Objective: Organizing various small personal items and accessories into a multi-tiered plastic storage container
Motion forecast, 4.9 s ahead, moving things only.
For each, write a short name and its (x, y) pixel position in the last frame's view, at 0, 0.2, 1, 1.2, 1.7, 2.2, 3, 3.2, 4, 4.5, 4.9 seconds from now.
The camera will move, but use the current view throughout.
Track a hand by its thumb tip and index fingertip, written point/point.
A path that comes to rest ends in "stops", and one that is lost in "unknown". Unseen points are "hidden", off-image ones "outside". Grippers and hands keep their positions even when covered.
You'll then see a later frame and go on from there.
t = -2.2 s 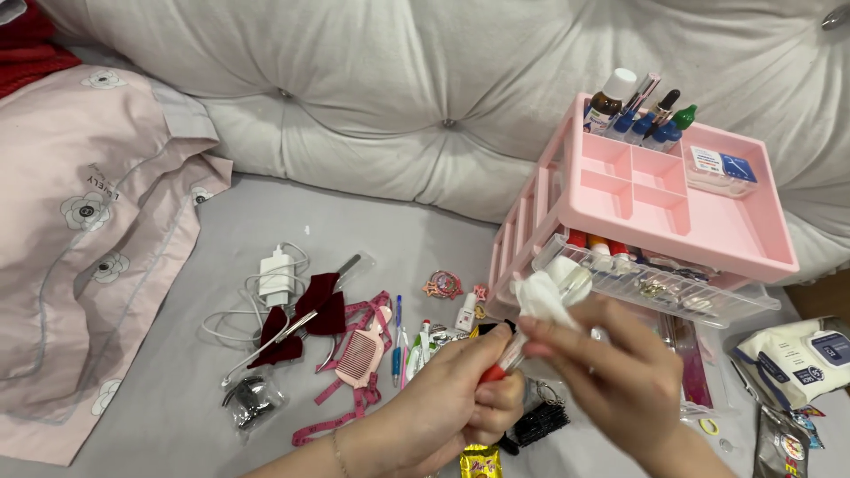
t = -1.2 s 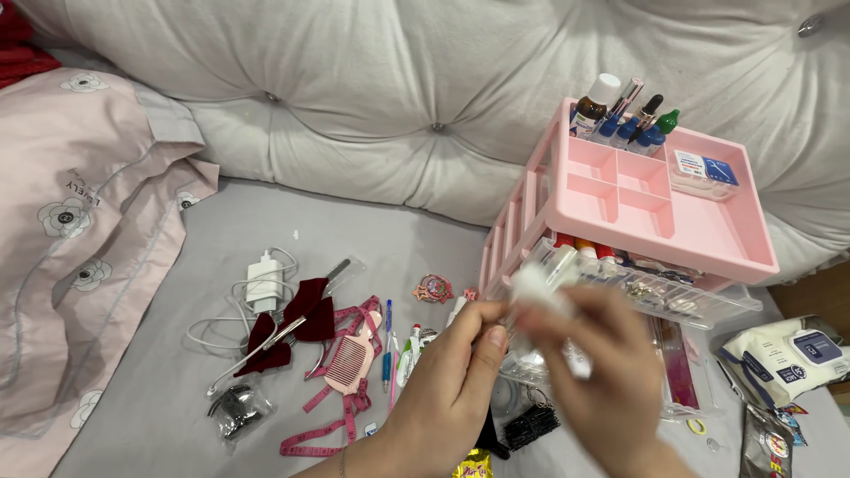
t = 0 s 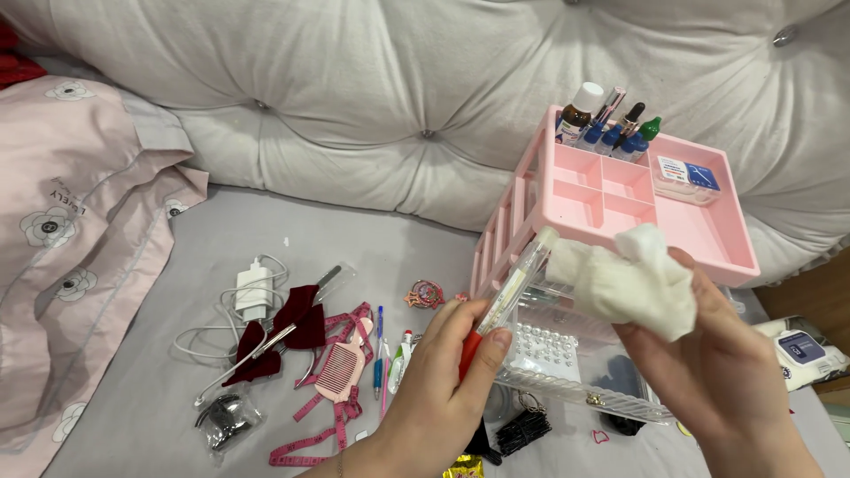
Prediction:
thermometer in clear case with red cap: (509, 295) (519, 300) (546, 312) (547, 331) (552, 326) (540, 298) (520, 334) (508, 335) (490, 338) (484, 347) (471, 325)
crumpled white wet wipe: (631, 283) (540, 302) (535, 331) (602, 270) (615, 284) (637, 261) (616, 315) (604, 324) (602, 366) (602, 399) (571, 364)
left hand: (500, 332)/(510, 310) (497, 329)/(521, 307) (503, 334)/(504, 385) (509, 347)/(540, 337) (514, 344)/(553, 338) (525, 344)/(521, 291) (499, 364)/(519, 323) (489, 363)/(513, 322) (463, 342)/(479, 322) (441, 333)/(461, 315) (450, 334)/(466, 311)
right hand: (692, 291)/(664, 254) (573, 316)/(560, 262) (524, 353)/(535, 312) (609, 265)/(613, 247) (629, 302)/(630, 267) (648, 271)/(634, 255) (649, 274)/(598, 264) (626, 278)/(580, 293) (555, 365)/(543, 348) (556, 322)/(570, 382) (588, 298)/(544, 337)

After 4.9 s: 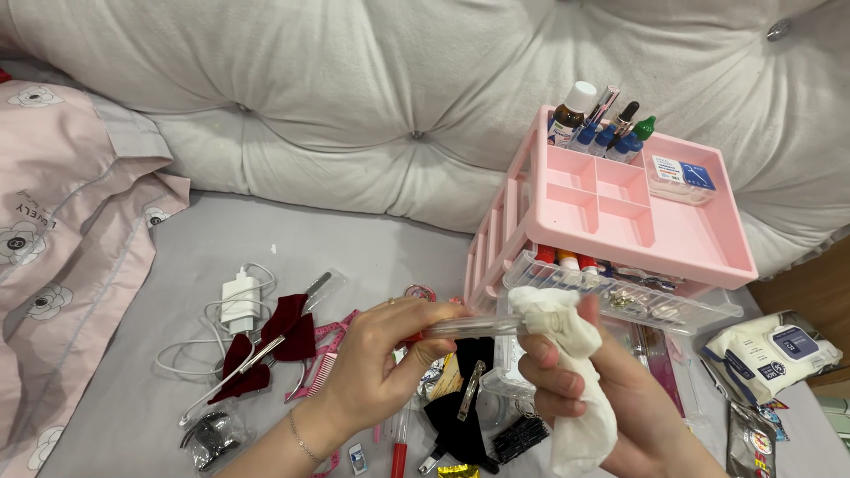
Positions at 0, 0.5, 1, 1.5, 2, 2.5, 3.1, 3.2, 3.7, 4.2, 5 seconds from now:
thermometer in clear case with red cap: (473, 328) (509, 341) (527, 328) (488, 309) (503, 310) (513, 352) (500, 321) (498, 322) (497, 347) (495, 367) (496, 370)
crumpled white wet wipe: (574, 365) (592, 341) (548, 335) (512, 355) (560, 325) (570, 281) (555, 273) (541, 302) (599, 286) (555, 278) (596, 269)
left hand: (452, 338)/(467, 314) (487, 357)/(499, 362) (507, 350)/(535, 373) (461, 290)/(531, 344) (505, 318)/(477, 252) (525, 360)/(528, 355) (514, 324)/(531, 325) (506, 335)/(519, 344) (503, 325)/(555, 330) (510, 325)/(525, 327) (503, 327)/(555, 332)
right hand: (590, 298)/(546, 338) (599, 288)/(586, 306) (553, 330)/(540, 343) (479, 368)/(472, 367) (529, 331)/(530, 347) (600, 263)/(579, 311) (546, 295)/(537, 255) (522, 327)/(510, 285) (634, 261)/(614, 224) (573, 286)/(570, 274) (610, 241)/(595, 237)

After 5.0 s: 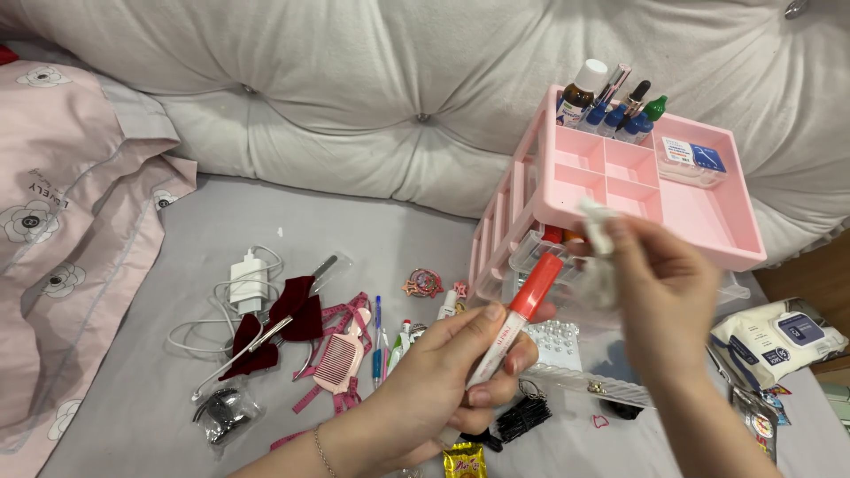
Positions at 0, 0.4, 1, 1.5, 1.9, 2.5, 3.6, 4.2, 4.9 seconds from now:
thermometer in clear case with red cap: (494, 352) (481, 358) (485, 335) (476, 345) (465, 335) (491, 328) (493, 348) (476, 339) (486, 316)
crumpled white wet wipe: (598, 252) (531, 298) (603, 257) (576, 296) (563, 236) (578, 261) (534, 287) (567, 283) (540, 284)
left hand: (502, 308)/(554, 314) (491, 313)/(509, 314) (485, 308)/(466, 350) (478, 296)/(517, 305) (478, 293)/(520, 296) (487, 325)/(516, 308) (500, 345)/(530, 330) (479, 308)/(531, 317) (485, 310)/(494, 311)
right hand: (612, 224)/(597, 220) (534, 303)/(515, 284) (621, 235)/(599, 225) (589, 244)/(541, 251) (598, 250)/(584, 239) (602, 272)/(592, 232) (546, 293)/(521, 285) (588, 278)/(554, 280) (514, 292)/(516, 273)

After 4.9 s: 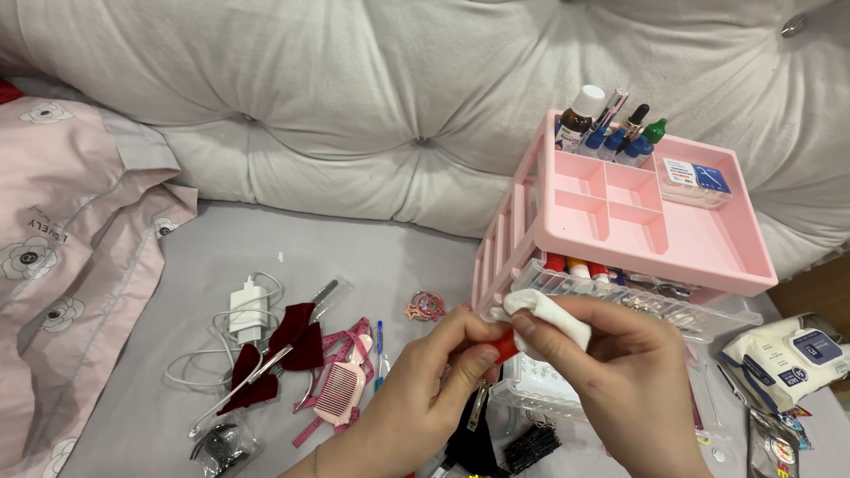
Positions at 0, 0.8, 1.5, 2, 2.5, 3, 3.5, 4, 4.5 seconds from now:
thermometer in clear case with red cap: (491, 356) (530, 468) (488, 395) (540, 427) (702, 277) (702, 294) (680, 288) (583, 282) (578, 279)
crumpled white wet wipe: (547, 320) (613, 413) (634, 293) (633, 371) (832, 309) (838, 320) (805, 330) (620, 358) (731, 307)
clear drawer of ointment tubes and medicines: (635, 291) (635, 291) (635, 291) (635, 291) (636, 293) (644, 332) (644, 336) (650, 317) (629, 328)
left hand: (491, 350)/(500, 349) (533, 436)/(557, 449) (499, 353)/(516, 360) (526, 369)/(544, 382) (557, 284)/(551, 262) (561, 357)/(548, 349) (566, 370)/(553, 360) (571, 363)/(564, 356) (574, 350)/(560, 343)
right hand: (521, 329)/(522, 308) (600, 419)/(588, 434) (617, 299)/(620, 280) (601, 387)/(590, 374) (810, 280)/(794, 284) (802, 287)/(794, 289) (770, 296)/(763, 299) (604, 354)/(595, 334) (712, 297)/(705, 284)

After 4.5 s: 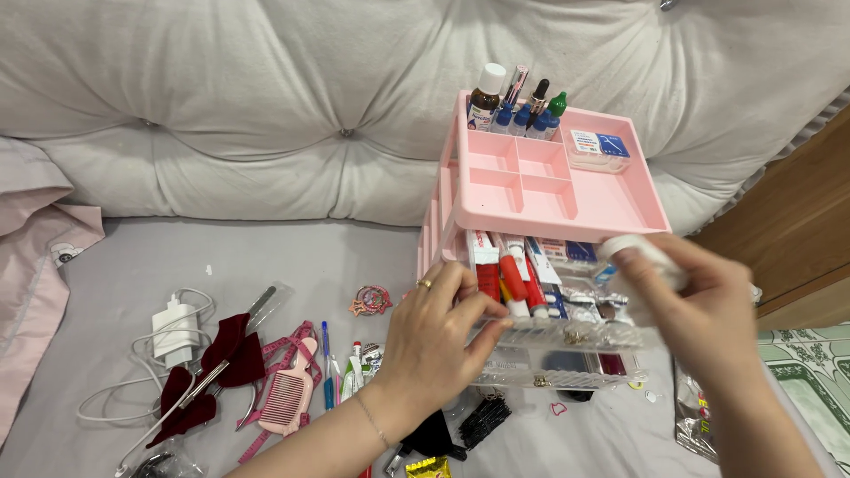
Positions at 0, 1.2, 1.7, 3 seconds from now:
crumpled white wet wipe: (637, 263) (405, 408) outside outside
clear drawer of ointment tubes and medicines: (552, 295) (534, 249) stops
blue ballpoint pen: (327, 369) (327, 369) (327, 369) (296, 371)
left hand: (506, 323)/(493, 318) (305, 342)/(303, 342) (353, 375)/(339, 375) (352, 391)/(333, 388)
right hand: (621, 256)/(616, 244) (383, 435)/(377, 404) outside outside

